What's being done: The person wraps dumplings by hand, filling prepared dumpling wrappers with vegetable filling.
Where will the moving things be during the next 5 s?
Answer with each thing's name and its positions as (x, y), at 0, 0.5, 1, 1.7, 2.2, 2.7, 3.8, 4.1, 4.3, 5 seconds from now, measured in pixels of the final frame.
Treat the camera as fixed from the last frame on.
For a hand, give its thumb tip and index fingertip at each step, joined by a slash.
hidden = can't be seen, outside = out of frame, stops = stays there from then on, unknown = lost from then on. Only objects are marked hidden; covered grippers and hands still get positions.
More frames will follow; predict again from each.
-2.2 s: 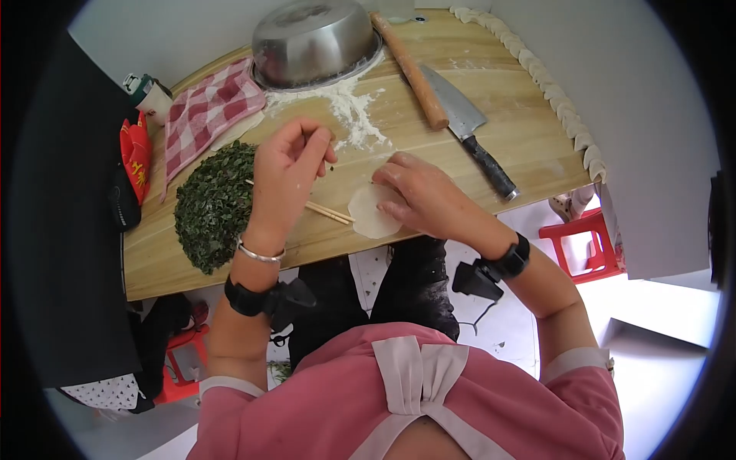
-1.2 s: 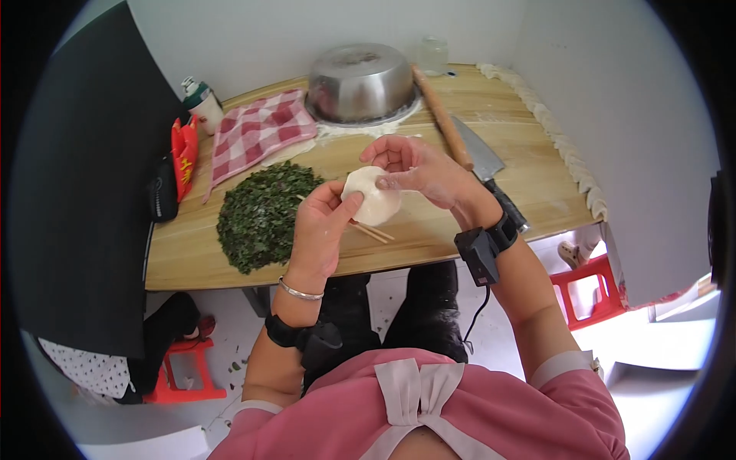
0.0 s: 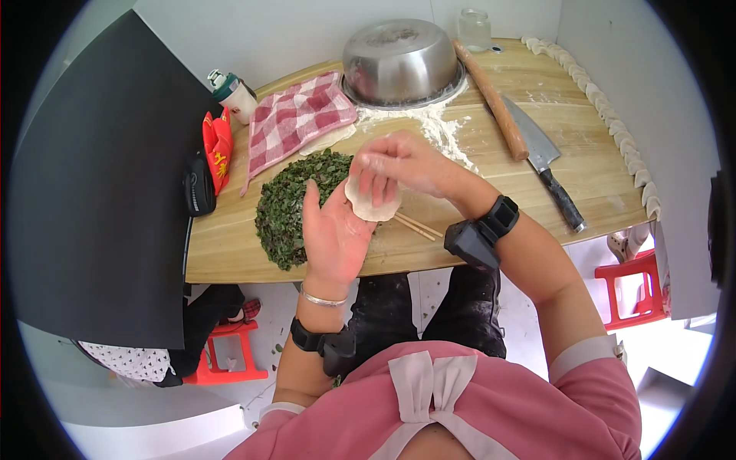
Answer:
round white dumpling wrapper: (373, 194) (358, 194) (357, 202) (279, 211) (281, 223) (292, 219) (326, 213) stops
pinch of chopped green filling: hidden hidden hidden hidden hidden (343, 190) (327, 214) stops
left hand: (313, 179)/(367, 163) (335, 194)/(345, 170) (342, 199)/(350, 182) (259, 222)/(263, 198) (261, 232)/(269, 208) (271, 229)/(279, 205) (309, 215)/(318, 196) (301, 216)/(313, 197) (294, 217)/(310, 195) (295, 217)/(313, 195)
right hand: (361, 167)/(362, 180) (365, 169)/(367, 171) (361, 174)/(361, 174) (341, 236)/(335, 211) (334, 204)/(332, 195) (343, 191)/(341, 187) (350, 166)/(344, 162) (356, 178)/(350, 170) (346, 190)/(341, 183) (353, 179)/(352, 172)

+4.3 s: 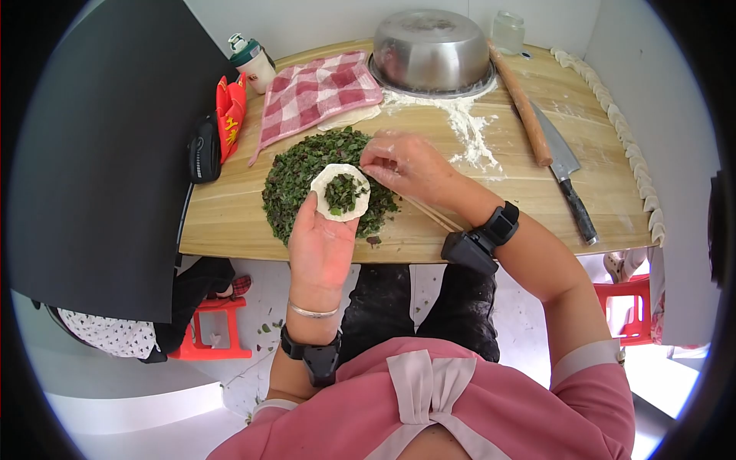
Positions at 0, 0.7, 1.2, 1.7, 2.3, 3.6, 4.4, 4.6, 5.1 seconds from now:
left hand: (313, 192)/(333, 171) (315, 193)/(336, 172) (308, 193)/(329, 172) (306, 189)/(329, 167) (339, 188)/(343, 172) (325, 193)/(330, 178) (340, 199)/(345, 184) (340, 197)/(344, 183) (346, 198)/(350, 186)
right hand: (373, 170)/(369, 162) (382, 159)/(381, 152) (374, 168)/(359, 165) (369, 193)/(364, 183) (364, 186)/(373, 165) (361, 196)/(375, 191) (360, 200)/(372, 193) (363, 206)/(376, 193) (361, 200)/(372, 191)

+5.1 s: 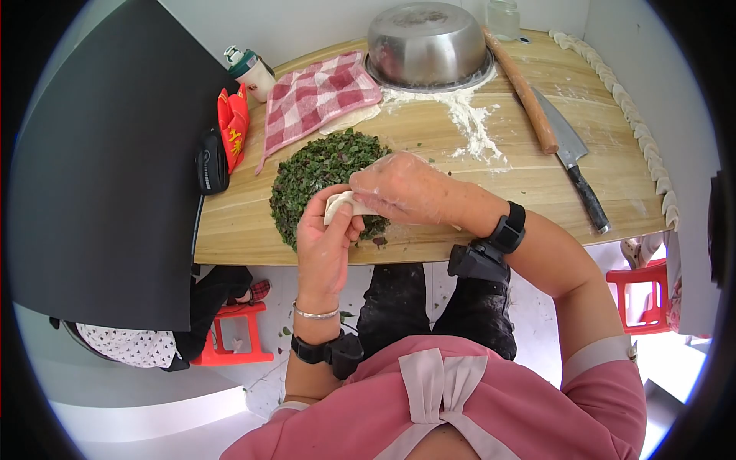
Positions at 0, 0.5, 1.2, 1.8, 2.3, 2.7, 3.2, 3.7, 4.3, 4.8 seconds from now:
round white dumpling wrapper: (347, 205) (353, 211) (363, 213) (366, 212) (367, 209) (374, 217) (374, 210) (378, 220) (370, 215) (360, 210)
left hand: (346, 202)/(349, 189) (351, 210)/(354, 196) (352, 209)/(353, 193) (364, 206)/(369, 190) (362, 209)/(368, 194) (371, 215)/(378, 195) (367, 211)/(375, 197) (372, 207)/(378, 197) (358, 202)/(367, 194) (349, 198)/(359, 184)
right hand: (361, 203)/(372, 193) (359, 214)/(373, 202) (359, 207)/(371, 194) (360, 209)/(381, 194) (365, 211)/(393, 197) (363, 198)/(374, 193) (358, 180)/(383, 194) (362, 197)/(376, 194) stops

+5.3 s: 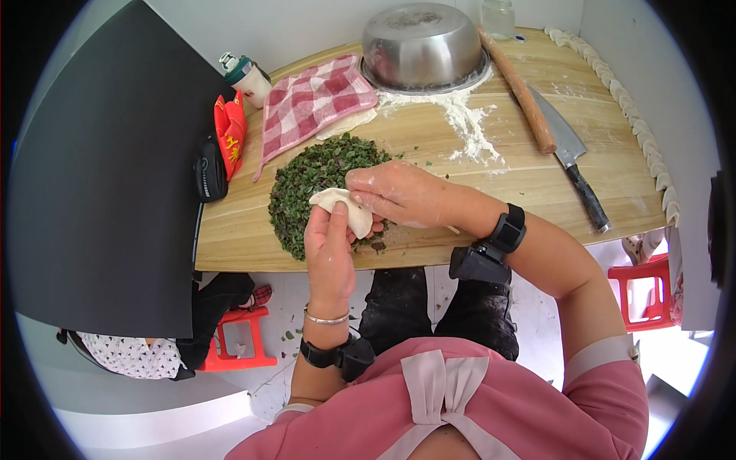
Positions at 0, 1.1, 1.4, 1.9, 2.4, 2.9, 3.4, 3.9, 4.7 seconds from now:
round white dumpling wrapper: (346, 208) (348, 211) (345, 206) (341, 206) (332, 202) (370, 235) (374, 237) (377, 243) (362, 224)
left hand: (339, 201)/(353, 190) (337, 208)/(347, 202) (334, 205)/(346, 199) (333, 207)/(343, 198) (323, 207)/(319, 194) (360, 225)/(354, 205) (364, 223)/(373, 209) (370, 226)/(373, 206) (347, 213)/(354, 199)
right hand: (354, 196)/(368, 198) (358, 202)/(367, 198) (361, 196)/(371, 195) (357, 196)/(374, 194) (358, 206)/(375, 200) (359, 220)/(374, 213) (356, 189)/(374, 203) (357, 214)/(376, 206) (357, 201)/(372, 198)

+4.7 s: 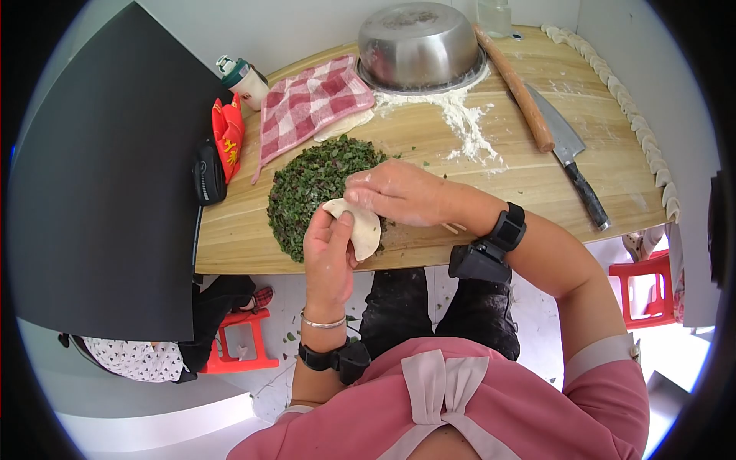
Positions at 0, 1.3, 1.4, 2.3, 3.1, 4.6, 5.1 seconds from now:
round white dumpling wrapper: (359, 225) (351, 219) (351, 216) (336, 202) (354, 192) hidden hidden
left hand: (344, 215)/(351, 200) (342, 213)/(351, 207) (341, 212)/(348, 205) (346, 216)/(332, 194) (342, 214)/(337, 211) unknown
right hand: (354, 202)/(369, 199) (352, 205)/(369, 203) (354, 199)/(370, 202) (355, 192)/(366, 194) (362, 205)/(352, 188) unknown

